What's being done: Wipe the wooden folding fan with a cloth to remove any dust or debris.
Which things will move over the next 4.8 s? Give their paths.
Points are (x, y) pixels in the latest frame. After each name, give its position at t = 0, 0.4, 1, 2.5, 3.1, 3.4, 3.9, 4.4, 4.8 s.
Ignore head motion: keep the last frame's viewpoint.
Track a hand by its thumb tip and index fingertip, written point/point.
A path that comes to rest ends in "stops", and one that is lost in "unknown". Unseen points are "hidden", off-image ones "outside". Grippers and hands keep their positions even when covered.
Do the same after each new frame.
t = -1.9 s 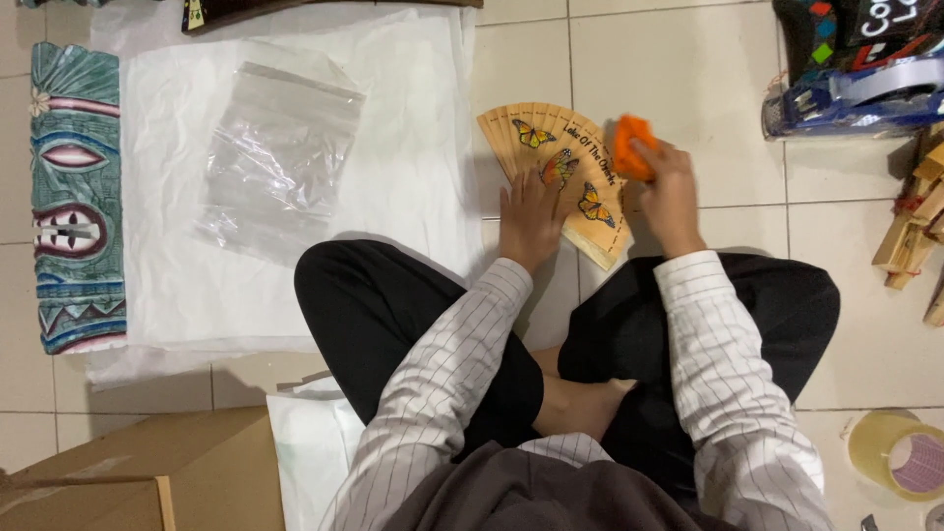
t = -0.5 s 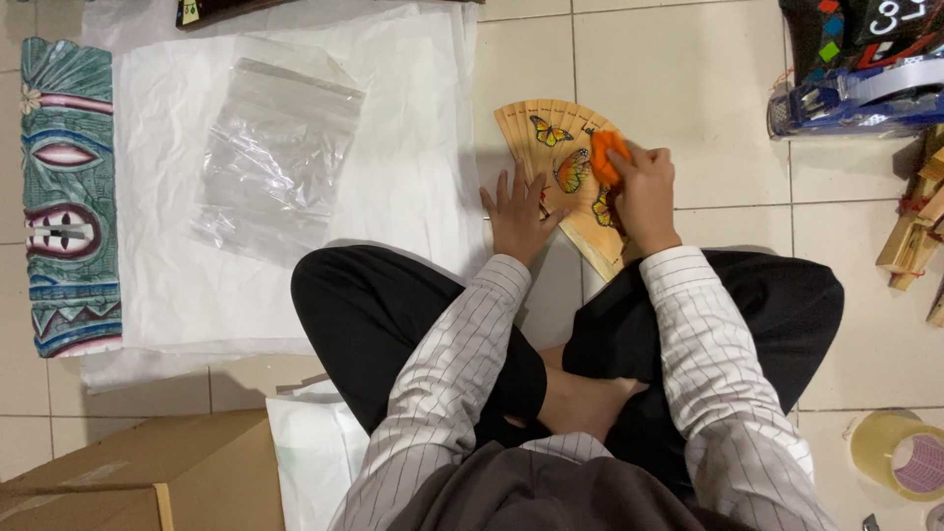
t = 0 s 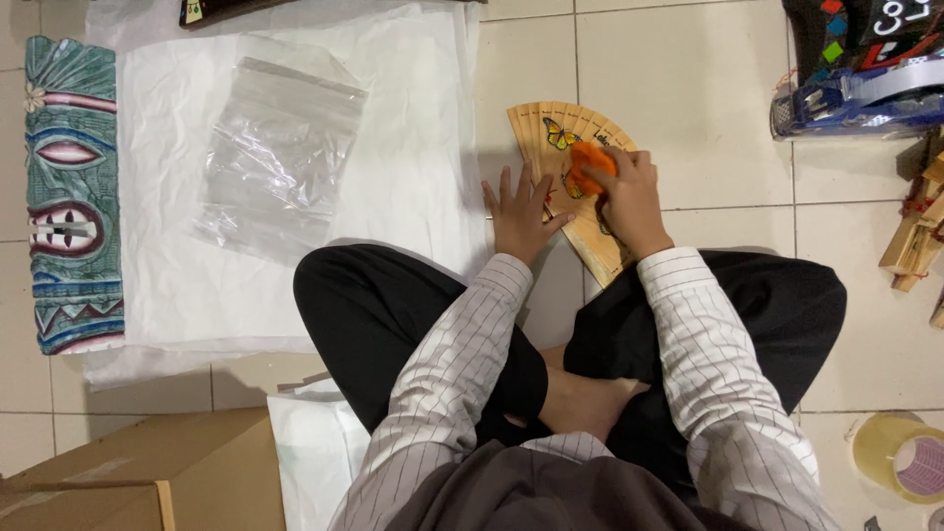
orange cloth: (590, 165) (627, 154) (581, 171) (574, 191) (600, 173) (583, 173) (580, 187) (578, 176) (547, 175)
left hand: (575, 213)/(549, 175) (574, 213)/(554, 175) (575, 214)/(553, 176) (566, 181)/(537, 153) (560, 178)/(541, 146) (569, 188)/(542, 132) (568, 189)/(557, 174) (561, 182)/(546, 172) (552, 179)/(536, 169)
right hand: (610, 187)/(583, 171) (638, 186)/(624, 154) (593, 193)/(571, 167) (599, 167)/(592, 159) (618, 159)/(621, 137) (601, 180)/(647, 102) (595, 186)/(592, 177) (580, 185)/(600, 155) (555, 201)/(570, 162)

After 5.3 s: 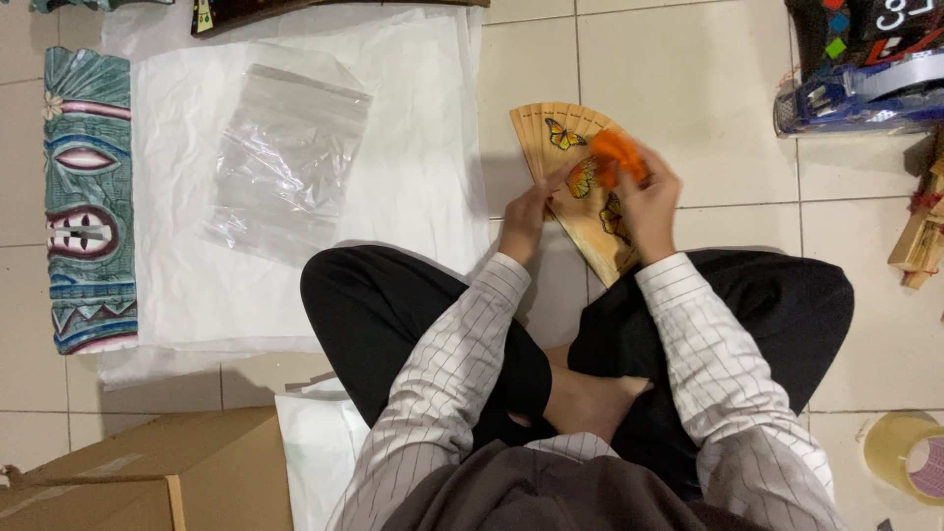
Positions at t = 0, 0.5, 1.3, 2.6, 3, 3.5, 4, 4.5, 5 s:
orange cloth: (617, 156) (589, 181) (594, 178) (640, 148) (643, 140) (622, 142) (621, 140) (572, 179) (578, 181)
left hand: (542, 179)/(564, 172) (567, 208)/(553, 179) (569, 208)/(562, 182) (563, 212)/(559, 183) (563, 211)/(560, 179) (564, 211)/(565, 184) (564, 211)/(565, 184) (569, 208)/(567, 196) (566, 212)/(566, 195)
right hand: (616, 159)/(624, 135) (606, 197)/(585, 183) (618, 186)/(589, 174) (647, 154)/(636, 142) (652, 146)/(638, 133) (630, 147)/(610, 133) (640, 146)/(617, 130) (582, 186)/(563, 176) (594, 188)/(566, 181)

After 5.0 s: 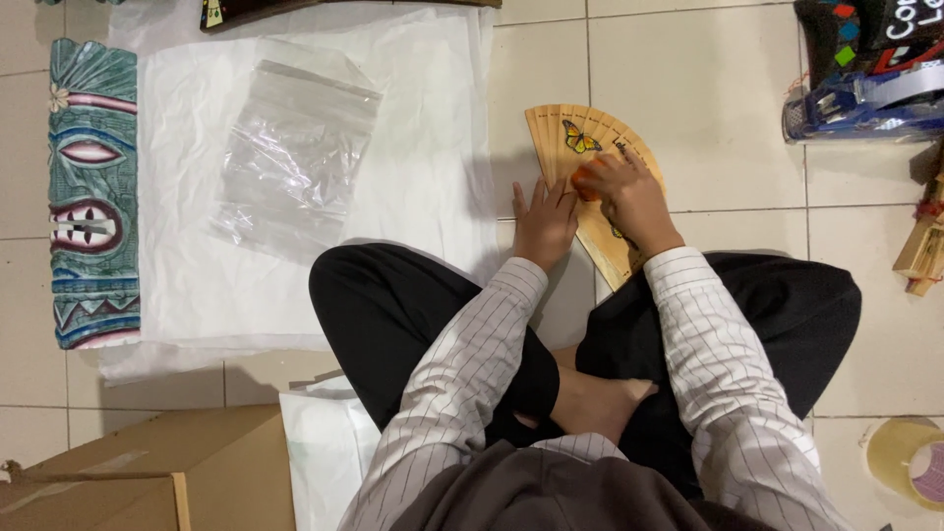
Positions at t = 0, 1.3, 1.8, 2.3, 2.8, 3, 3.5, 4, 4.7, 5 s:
wooden folding fan with butterflies: (600, 180) (575, 199) (576, 198) (574, 198) (571, 198) (572, 200) (576, 205) stops
orange cloth: (587, 180) (605, 165) (622, 167) (606, 168) (597, 161) (613, 149) stops
left hand: (575, 210)/(575, 194) (546, 207)/(549, 182) (546, 205)/(549, 183) (547, 209)/(550, 184) (545, 208)/(548, 182) (547, 209)/(550, 183) (550, 210)/(554, 185) (552, 212)/(558, 188) stops
right hand: (603, 187)/(576, 179) (599, 183)/(586, 179) (630, 172)/(614, 168) (623, 179)/(599, 168) (607, 169)/(585, 159) (626, 156)/(607, 146) (621, 156)/(599, 149) stops

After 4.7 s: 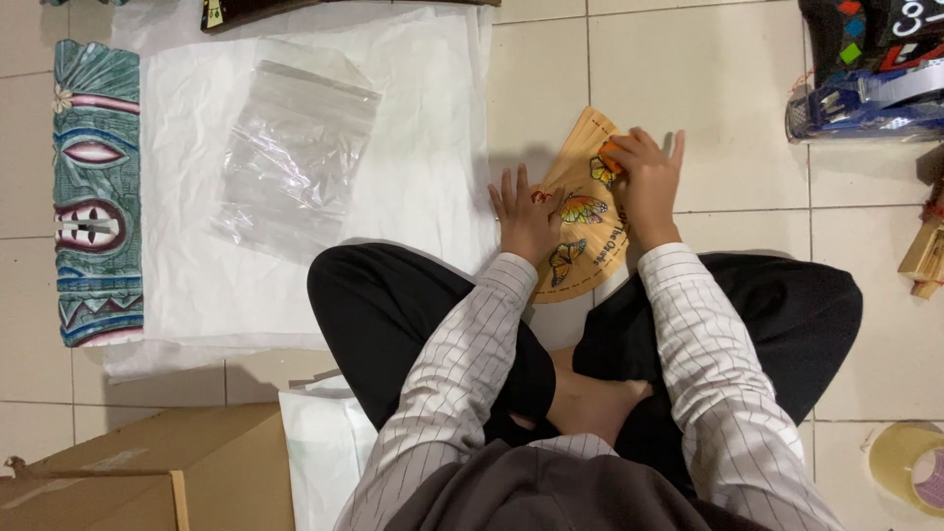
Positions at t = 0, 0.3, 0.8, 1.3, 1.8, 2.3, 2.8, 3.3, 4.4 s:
wooden folding fan with butterflies: (583, 209) (584, 210) (588, 215) (586, 216) (590, 219) (589, 222) stops
orange cloth: (614, 153) (617, 150) (626, 150) (596, 160) (623, 152) (624, 153) (605, 158) (638, 144) (632, 141)
left hand: (555, 214)/(562, 191) (556, 216)/(563, 191) (559, 218)/(568, 194) (559, 220)/(568, 195) (564, 223)/(573, 199) (563, 223)/(574, 202) stops
right hand: (619, 154)/(601, 154) (620, 152)/(603, 152) (628, 155)/(610, 153) (594, 171)/(574, 183) (629, 155)/(616, 150) (632, 153)/(617, 149) (616, 164)/(592, 160) (649, 146)/(631, 142) (649, 149)/(629, 133)

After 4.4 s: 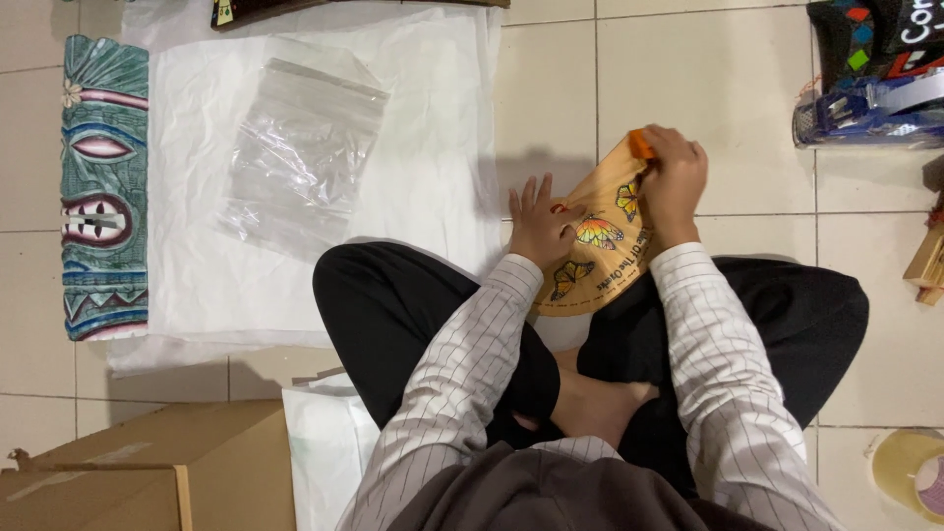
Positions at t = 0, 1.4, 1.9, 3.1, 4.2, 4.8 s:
wooden folding fan with butterflies: (597, 232) (564, 153) (565, 152) (515, 124) (562, 127) (573, 136)
orange cloth: (642, 145) (615, 165) (583, 198) (619, 193) (724, 167) (724, 167)
left hand: (570, 231)/(584, 211) (557, 183)/(540, 167) (531, 173)/(538, 170) (488, 159)/(488, 146) (510, 156)/(523, 154) (533, 159)/(540, 162)
right hand: (658, 153)/(639, 136) (571, 189)/(595, 148) (573, 206)/(561, 192) (628, 197)/(594, 194) (637, 160)/(622, 161) (637, 164)/(627, 158)

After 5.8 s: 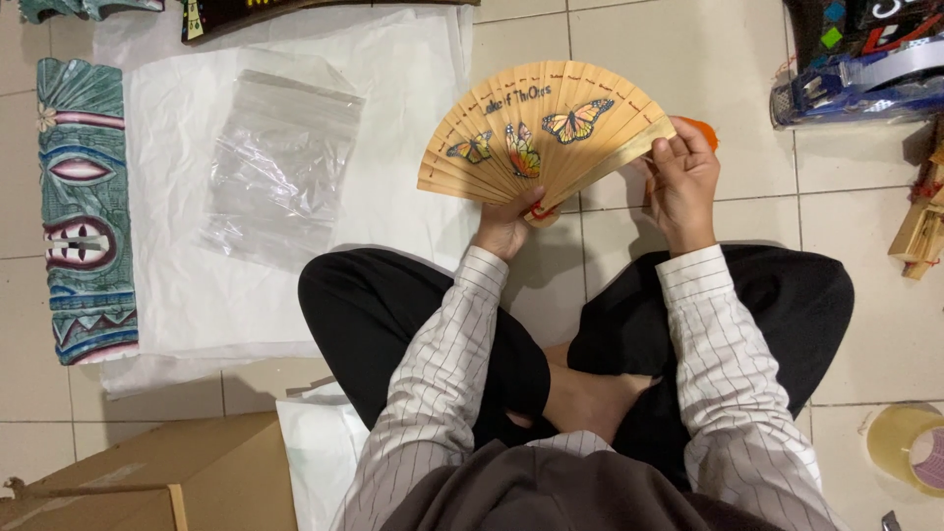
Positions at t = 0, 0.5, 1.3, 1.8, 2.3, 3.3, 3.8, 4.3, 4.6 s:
wooden folding fan with butterflies: (540, 137) (552, 148) (540, 153) (536, 156) (533, 143) (528, 143) (531, 152) (543, 162) (546, 165)
left hand: (544, 183)/(522, 151) (555, 203)/(537, 160) (548, 209)/(532, 164) (538, 201)/(531, 182) (541, 197)/(521, 161) (536, 198)/(518, 162) (538, 203)/(524, 163) (544, 206)/(534, 165) (549, 212)/(542, 175)
right hand: (661, 137)/(670, 118) (663, 170)/(680, 114) (658, 187)/(677, 147) (643, 192)/(659, 152) (645, 190)/(652, 122) (637, 190)/(644, 153) (639, 205)/(647, 147) (644, 205)/(655, 166) (647, 211)/(658, 156)

